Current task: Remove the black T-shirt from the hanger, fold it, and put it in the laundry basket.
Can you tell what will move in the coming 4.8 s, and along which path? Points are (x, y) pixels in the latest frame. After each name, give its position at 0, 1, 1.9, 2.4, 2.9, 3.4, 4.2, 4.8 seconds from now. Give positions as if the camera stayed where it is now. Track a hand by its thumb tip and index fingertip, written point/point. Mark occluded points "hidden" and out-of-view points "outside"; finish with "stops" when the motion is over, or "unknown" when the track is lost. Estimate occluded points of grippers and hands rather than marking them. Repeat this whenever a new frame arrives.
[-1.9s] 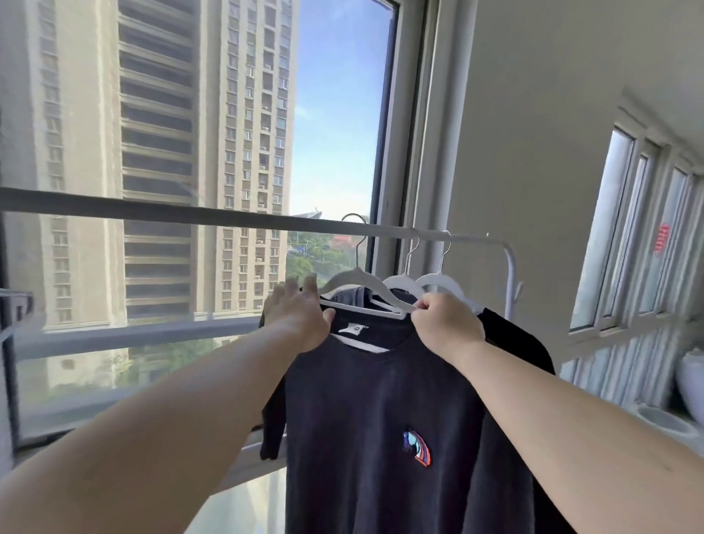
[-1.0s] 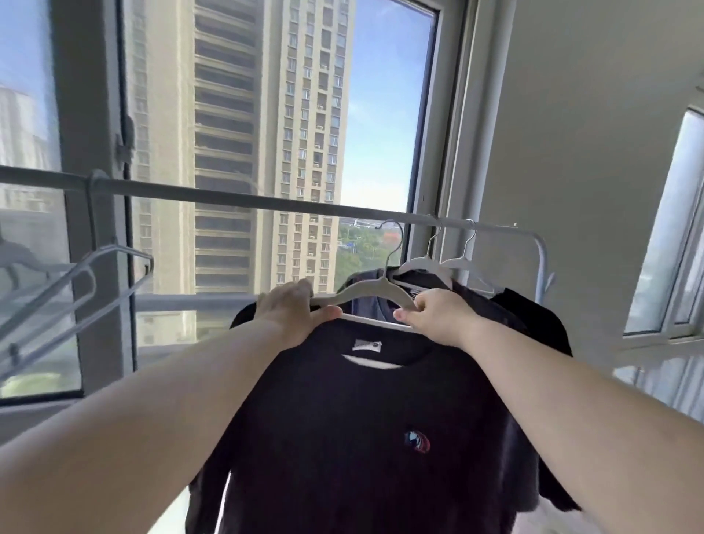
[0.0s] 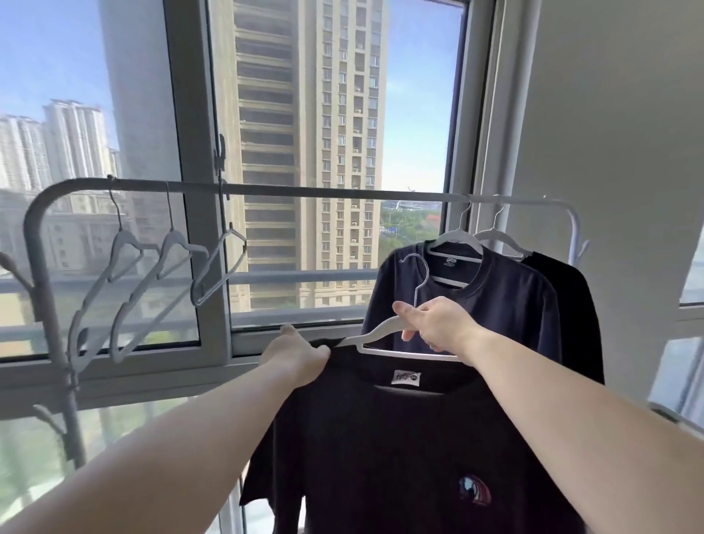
black T-shirt with small colorful logo: (401, 462) (333, 470) (370, 466) (365, 476) (388, 459) (419, 470) (352, 463) (257, 408)
white plastic hanger with metal hook: (409, 334) (378, 333) (402, 335) (398, 317) (379, 324) (414, 322) (349, 284) (301, 262)
left hand: (319, 345)/(289, 333) (246, 364)/(268, 366) (273, 334)/(292, 335) (300, 376)/(315, 385) (361, 315)/(354, 268) (374, 343)/(376, 328) (352, 350)/(340, 357) (284, 295)/(276, 305)
right hand: (394, 297)/(404, 338) (405, 295)/(399, 332) (416, 320)/(429, 333) (418, 308)/(410, 311) (379, 315)/(369, 316) (423, 322)/(418, 332) (385, 315)/(386, 332) (333, 267)/(331, 272)

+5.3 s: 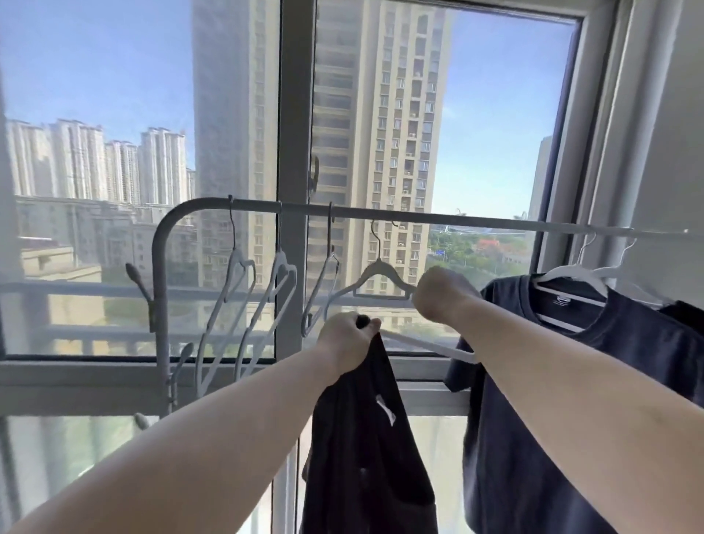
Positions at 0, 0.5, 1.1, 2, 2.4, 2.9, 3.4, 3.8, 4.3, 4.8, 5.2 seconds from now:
black T-shirt with small colorful logo: (365, 451) (390, 447) (410, 425) (373, 470) outside outside hidden hidden hidden hidden hidden
white plastic hanger with metal hook: (383, 299) (428, 325) (468, 297) (400, 295) (402, 322) (402, 322) (402, 322) hidden hidden hidden hidden
left hand: (377, 315)/(371, 332) (392, 268)/(357, 277) (409, 259)/(404, 297) (406, 312)/(397, 324) (348, 348)/(349, 359) outside unknown
right hand: (427, 294)/(427, 305) (485, 321)/(494, 331) (494, 295)/(501, 319) (428, 305)/(414, 302) (382, 452)/(382, 450) (292, 499)/(290, 521) outside outside outside outside unknown

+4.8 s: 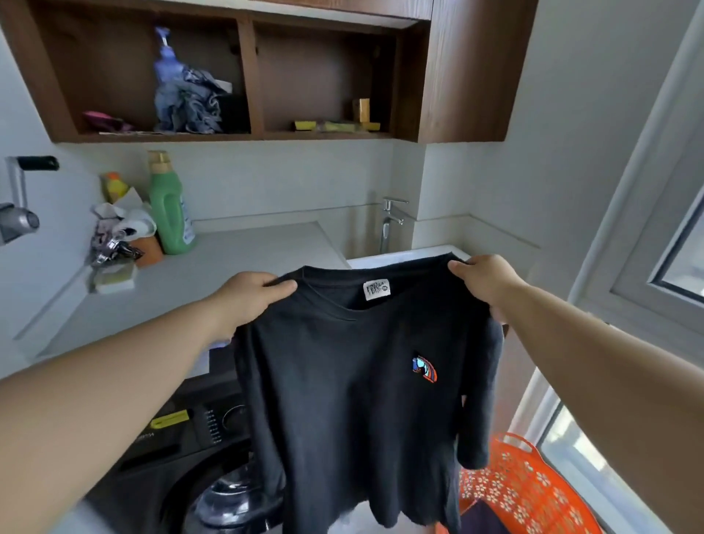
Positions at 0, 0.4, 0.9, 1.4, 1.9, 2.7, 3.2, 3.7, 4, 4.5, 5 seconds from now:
black T-shirt with small colorful logo: (368, 396) (321, 373) (280, 384) (303, 373) (308, 380) (294, 421) (281, 406) (272, 347) (263, 304) (265, 280) (269, 279)
left hand: (298, 281)/(295, 296) (322, 233)/(323, 246) (320, 241)/(324, 250) (312, 283)/(322, 247) (341, 278)/(337, 268) (310, 303)/(305, 298) (229, 265)/(213, 263) (168, 232)/(153, 238) (173, 233)/(173, 228) (204, 211)/(189, 218) (220, 224)/(211, 228)
right hand: (451, 260)/(455, 276) (349, 244)/(348, 251) (316, 240)/(319, 249) (332, 282)/(319, 270) (366, 337)/(363, 311) (331, 338)/(322, 327) (372, 312)/(380, 304) (341, 252)/(343, 260) (329, 227)/(328, 235) (309, 218)/(316, 226) (297, 225)/(307, 231)

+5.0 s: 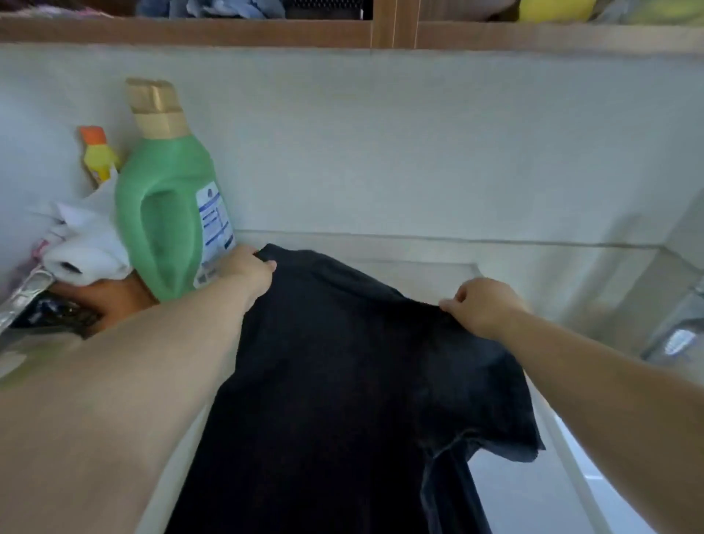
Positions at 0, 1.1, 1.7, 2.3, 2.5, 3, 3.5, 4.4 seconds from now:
black T-shirt with small colorful logo: (347, 424) (363, 432) (367, 432) (366, 466) (350, 477) outside outside outside
left hand: (274, 260)/(259, 263) (352, 289)/(360, 288) (417, 331)/(388, 297) (413, 344)/(380, 315) (382, 336)/(358, 307) (200, 438)/(202, 444) (215, 453)/(194, 457) outside/(155, 528)
right hand: (438, 296)/(459, 314) (446, 349)/(471, 321) (456, 339)/(472, 338) (538, 355)/(552, 349) (549, 346)/(577, 367) (501, 453)/(533, 485) (572, 458)/(565, 445) outside

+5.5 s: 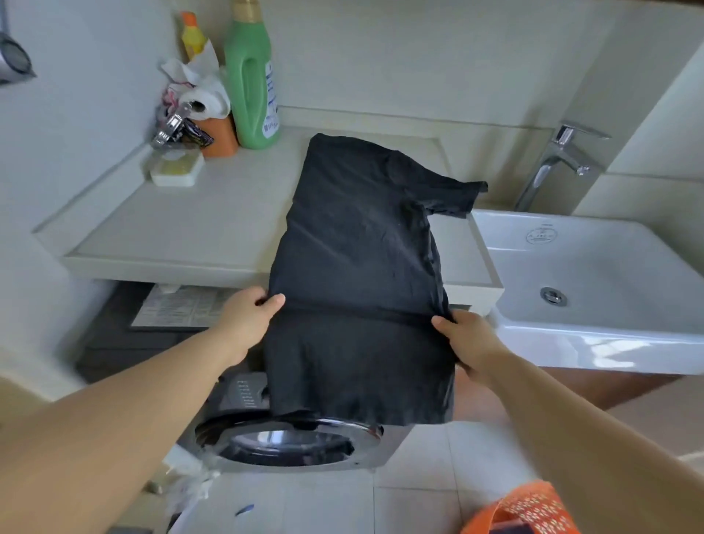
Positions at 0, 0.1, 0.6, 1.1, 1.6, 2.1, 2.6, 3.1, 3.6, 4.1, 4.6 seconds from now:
black T-shirt with small colorful logo: (361, 281) (358, 294) (351, 294) (353, 301) (349, 295) (354, 271) (361, 251) (382, 235) (376, 233) (387, 230) (387, 227)
left hand: (282, 293)/(279, 307) (285, 300)/(279, 313) (283, 326)/(279, 326) (273, 379)/(270, 369) (257, 314)/(258, 311) (297, 219)/(282, 207) (336, 201)/(318, 183) (416, 194)/(387, 168) (419, 201)/(387, 170) (426, 176)/(405, 158) (440, 180)/(418, 165)
right hand: (432, 316)/(425, 317) (422, 329)/(419, 330) (403, 351)/(413, 352) (401, 416)/(405, 408) (431, 317)/(426, 309) (408, 227)/(404, 226) (382, 212)/(415, 196) (445, 187)/(468, 188) (468, 171)/(470, 170) (474, 179)/(479, 177) (454, 174)/(456, 168)

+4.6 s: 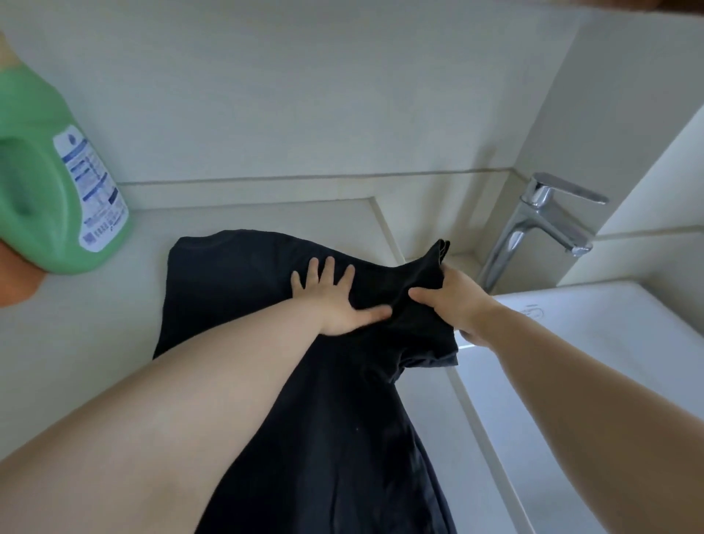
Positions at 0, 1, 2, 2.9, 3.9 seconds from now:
black T-shirt with small colorful logo: (319, 391) (268, 413) (270, 374) (279, 412) (300, 368)
left hand: (389, 302)/(351, 263) (213, 322)/(201, 328) (204, 255)/(188, 256) (155, 344)/(182, 329) (206, 247)/(200, 260)
right hand: (409, 291)/(409, 276) (270, 316)/(290, 274) (306, 266)/(311, 256) (340, 291)/(318, 304) (305, 211)/(306, 220)

